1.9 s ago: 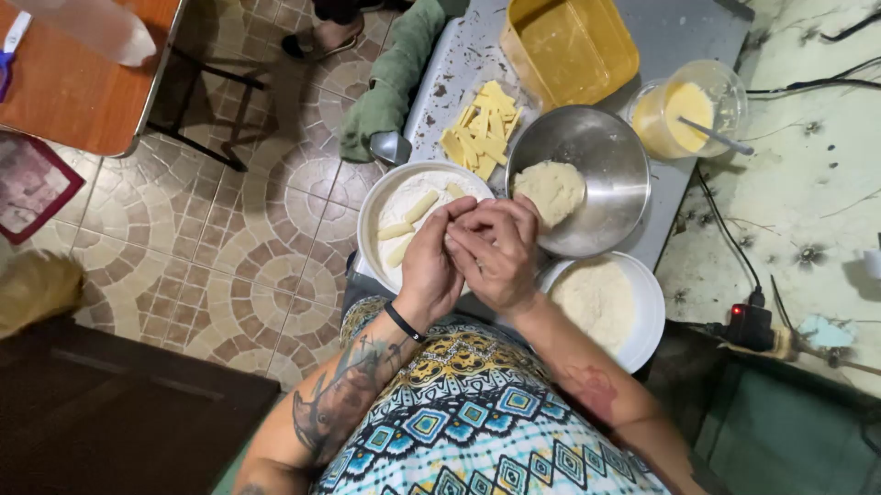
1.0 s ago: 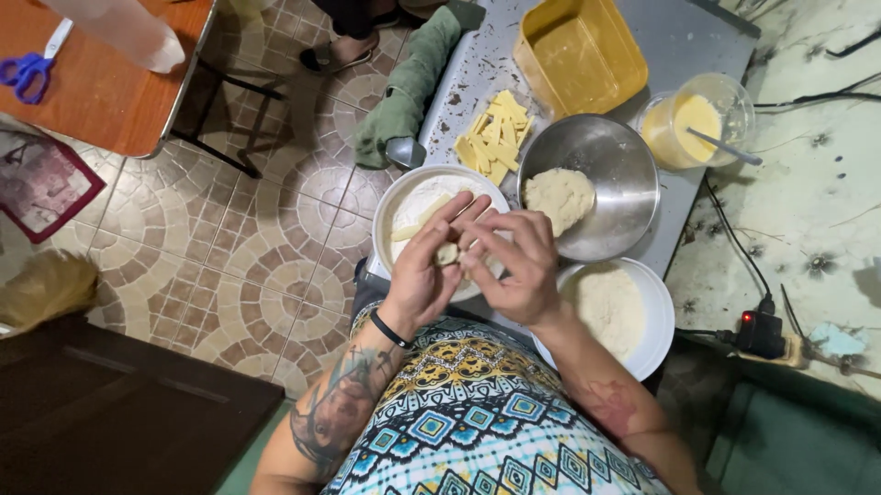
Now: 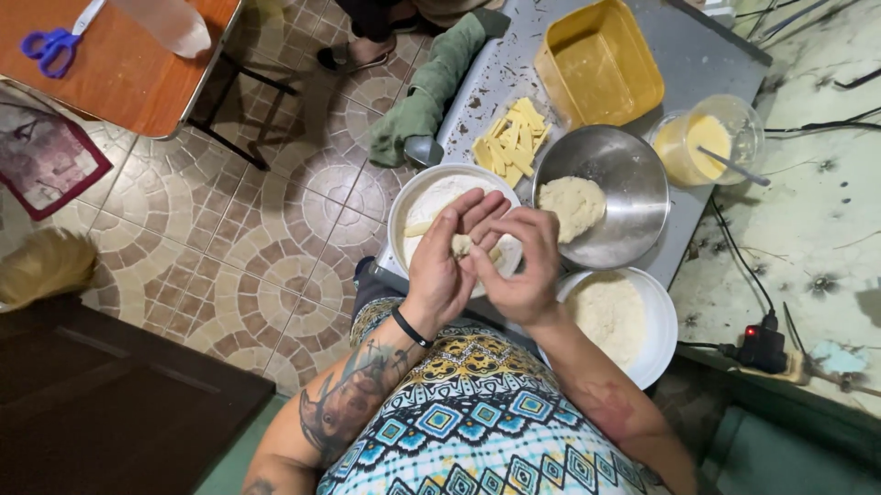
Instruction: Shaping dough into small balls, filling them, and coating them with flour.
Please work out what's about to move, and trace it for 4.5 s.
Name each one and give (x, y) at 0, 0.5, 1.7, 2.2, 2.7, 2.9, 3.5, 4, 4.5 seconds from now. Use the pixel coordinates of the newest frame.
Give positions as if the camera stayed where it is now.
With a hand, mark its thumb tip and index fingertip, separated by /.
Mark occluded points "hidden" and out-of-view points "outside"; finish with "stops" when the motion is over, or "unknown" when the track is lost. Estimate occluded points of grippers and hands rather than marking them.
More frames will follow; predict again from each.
small piece of dough: (461, 246) (475, 250) (449, 245) (450, 247) (464, 258) (469, 244) (451, 240) (435, 236) (441, 249)
left hand: (452, 214)/(479, 191) (447, 209)/(492, 191) (433, 190)/(471, 162) (433, 197)/(477, 169) (415, 197)/(468, 173) (411, 197)/(471, 173) (407, 190)/(484, 170) (386, 184)/(459, 152) (396, 185)/(461, 158)
right hand: (475, 246)/(496, 222) (470, 253)/(471, 203) (474, 327)/(443, 224) (461, 247)/(449, 242) (453, 269)/(457, 248) (461, 250)/(471, 224) (431, 356)/(434, 250) (462, 326)/(440, 225) (442, 258)/(441, 235)

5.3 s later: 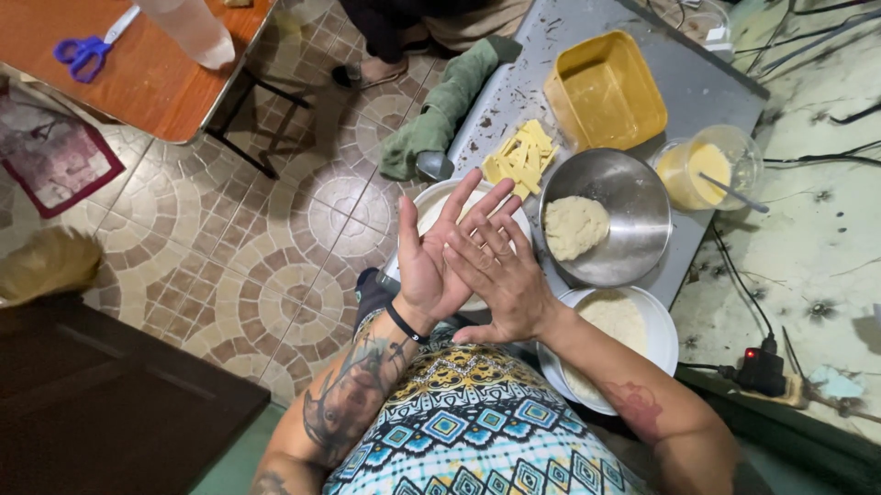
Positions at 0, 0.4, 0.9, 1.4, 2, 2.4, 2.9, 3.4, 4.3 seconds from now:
left hand: (397, 202)/(479, 171) (402, 196)/(476, 172) (385, 206)/(474, 172) (384, 211)/(462, 175) (392, 207)/(464, 177) (393, 208)/(486, 186) (400, 215)/(484, 189) (397, 214)/(486, 188) (405, 224)/(469, 184)
right hand: (449, 344)/(443, 251) (485, 348)/(468, 233) (458, 349)/(446, 263) (482, 272)/(492, 226) (465, 260)/(470, 241) (447, 322)/(450, 244) (443, 353)/(442, 250) (442, 366)/(437, 265) (449, 274)/(459, 257)

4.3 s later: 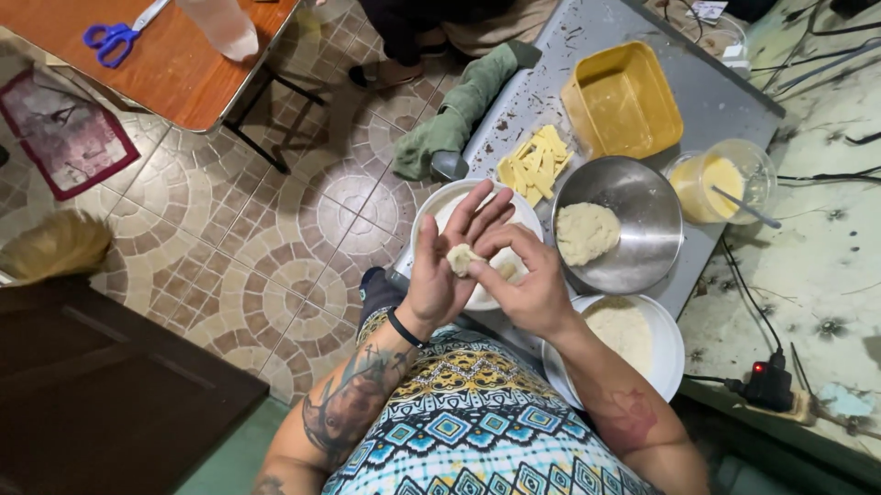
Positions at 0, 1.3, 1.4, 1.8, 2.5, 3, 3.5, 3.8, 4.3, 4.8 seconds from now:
left hand: (423, 216)/(487, 181) (394, 206)/(487, 183) (394, 209)/(489, 185) (390, 210)/(484, 184) (402, 209)/(489, 186) (426, 217)/(487, 181) (399, 204)/(480, 174) (391, 202)/(481, 176) (390, 212)/(477, 181) (400, 206)/(489, 182)
right hand: (463, 269)/(474, 252) (490, 348)/(470, 256) (472, 354)/(451, 265) (501, 356)/(470, 253) (489, 361)/(450, 271) (468, 272)/(468, 253) (479, 264)/(480, 247) (476, 286)/(469, 254) (447, 368)/(439, 273) (448, 370)/(438, 276)

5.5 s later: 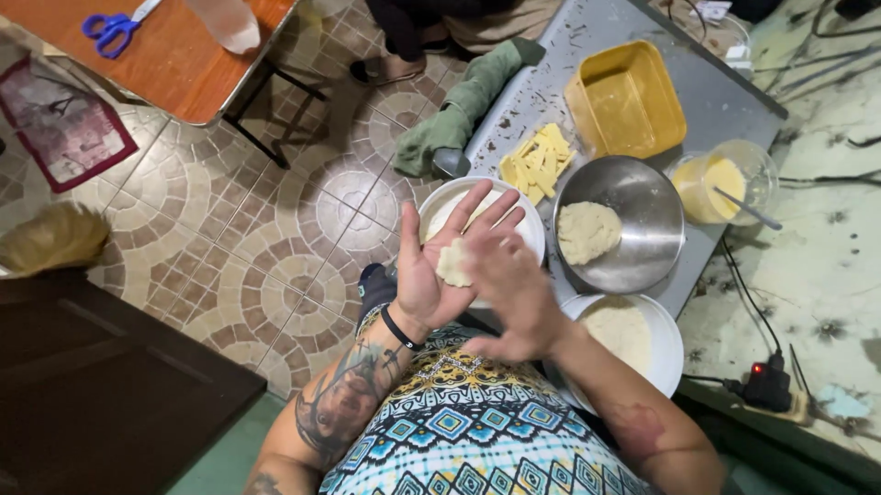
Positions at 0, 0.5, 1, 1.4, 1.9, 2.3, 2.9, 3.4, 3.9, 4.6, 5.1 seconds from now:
left hand: (399, 206)/(488, 182) (395, 206)/(480, 183) (386, 205)/(479, 172) (385, 201)/(484, 168) (379, 205)/(480, 171) (404, 222)/(483, 174) (399, 215)/(474, 167) (380, 204)/(471, 164) (382, 199)/(474, 165) (381, 199)/(480, 166) (384, 203)/(476, 159)
right hand: (459, 355)/(461, 261) (523, 348)/(484, 240) (459, 372)/(452, 282) (444, 370)/(440, 276) (515, 356)/(469, 276) (458, 263)/(462, 236) (461, 266)/(452, 252) (464, 280)/(454, 257) (445, 309)/(446, 276) (495, 369)/(459, 262) (438, 370)/(438, 262)

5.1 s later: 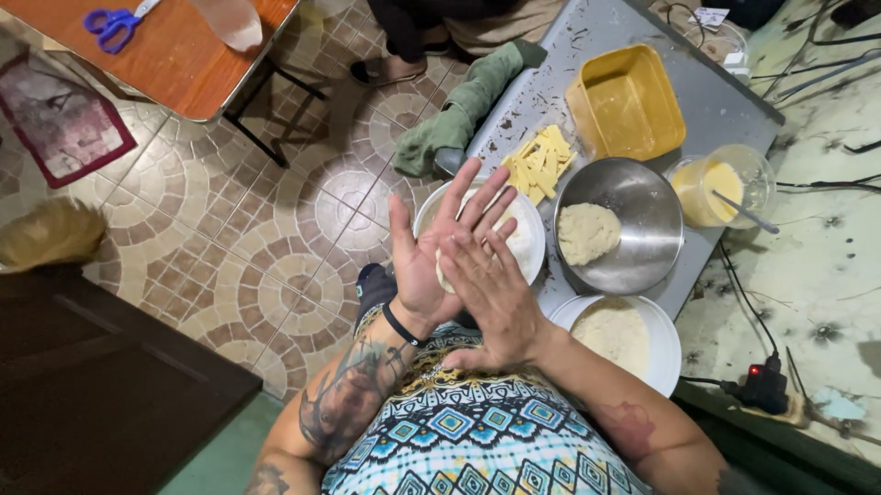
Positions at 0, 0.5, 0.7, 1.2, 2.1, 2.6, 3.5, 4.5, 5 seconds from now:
small piece of dough: (446, 268) (451, 260) (450, 264) (444, 256) (383, 297) (388, 292) (415, 268) (444, 266) (454, 259)
yellow cheese strip: hidden hidden hidden hidden hidden hidden hidden (458, 264) (467, 246)
left hand: (387, 202)/(478, 161) (380, 196)/(479, 155) (380, 196)/(482, 153) (375, 193)/(466, 154) (321, 255)/(393, 212) (325, 245)/(399, 204) (347, 213)/(432, 171) (372, 230)/(451, 159) (362, 260)/(444, 132)
right hand: (438, 369)/(440, 261) (441, 359)/(446, 254) (525, 334)/(476, 235) (477, 323)/(479, 227) (527, 186)/(536, 178) (529, 163)/(522, 151) (534, 187)/(547, 144) (452, 264)/(464, 217) (467, 271)/(480, 226)

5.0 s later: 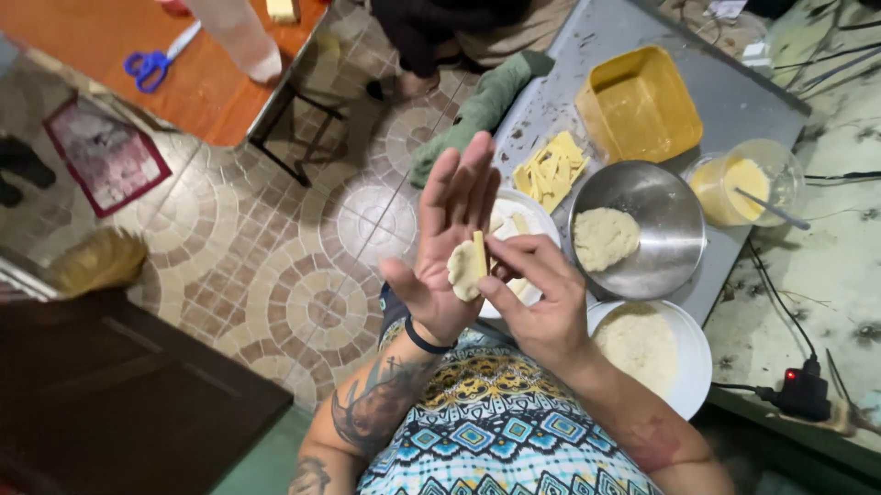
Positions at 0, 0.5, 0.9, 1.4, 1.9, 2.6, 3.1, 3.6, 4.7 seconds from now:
small piece of dough: (464, 269) (492, 289) (490, 291) (488, 297) (485, 293) (528, 250) (535, 251) (542, 265) (542, 260)
yellow cheese strip: (479, 256) (496, 269) (484, 264) (488, 279) (494, 276) (527, 254) (536, 249) hidden hidden
left hand: (376, 274)/(450, 148) (480, 367)/(491, 204) (457, 383)/(479, 211) (514, 350)/(479, 222) (449, 368)/(454, 196) (516, 263)/(518, 241) (530, 260)/(531, 219) (544, 271)/(551, 253) (536, 270)/(540, 254)
right hand: (480, 279)/(491, 235) (486, 286)/(496, 248) (481, 284)/(491, 262) (488, 297)/(498, 276) (502, 293)/(511, 269) (525, 261)/(528, 238) (548, 255)/(546, 240) (551, 275)/(557, 259) (578, 251)/(555, 237)

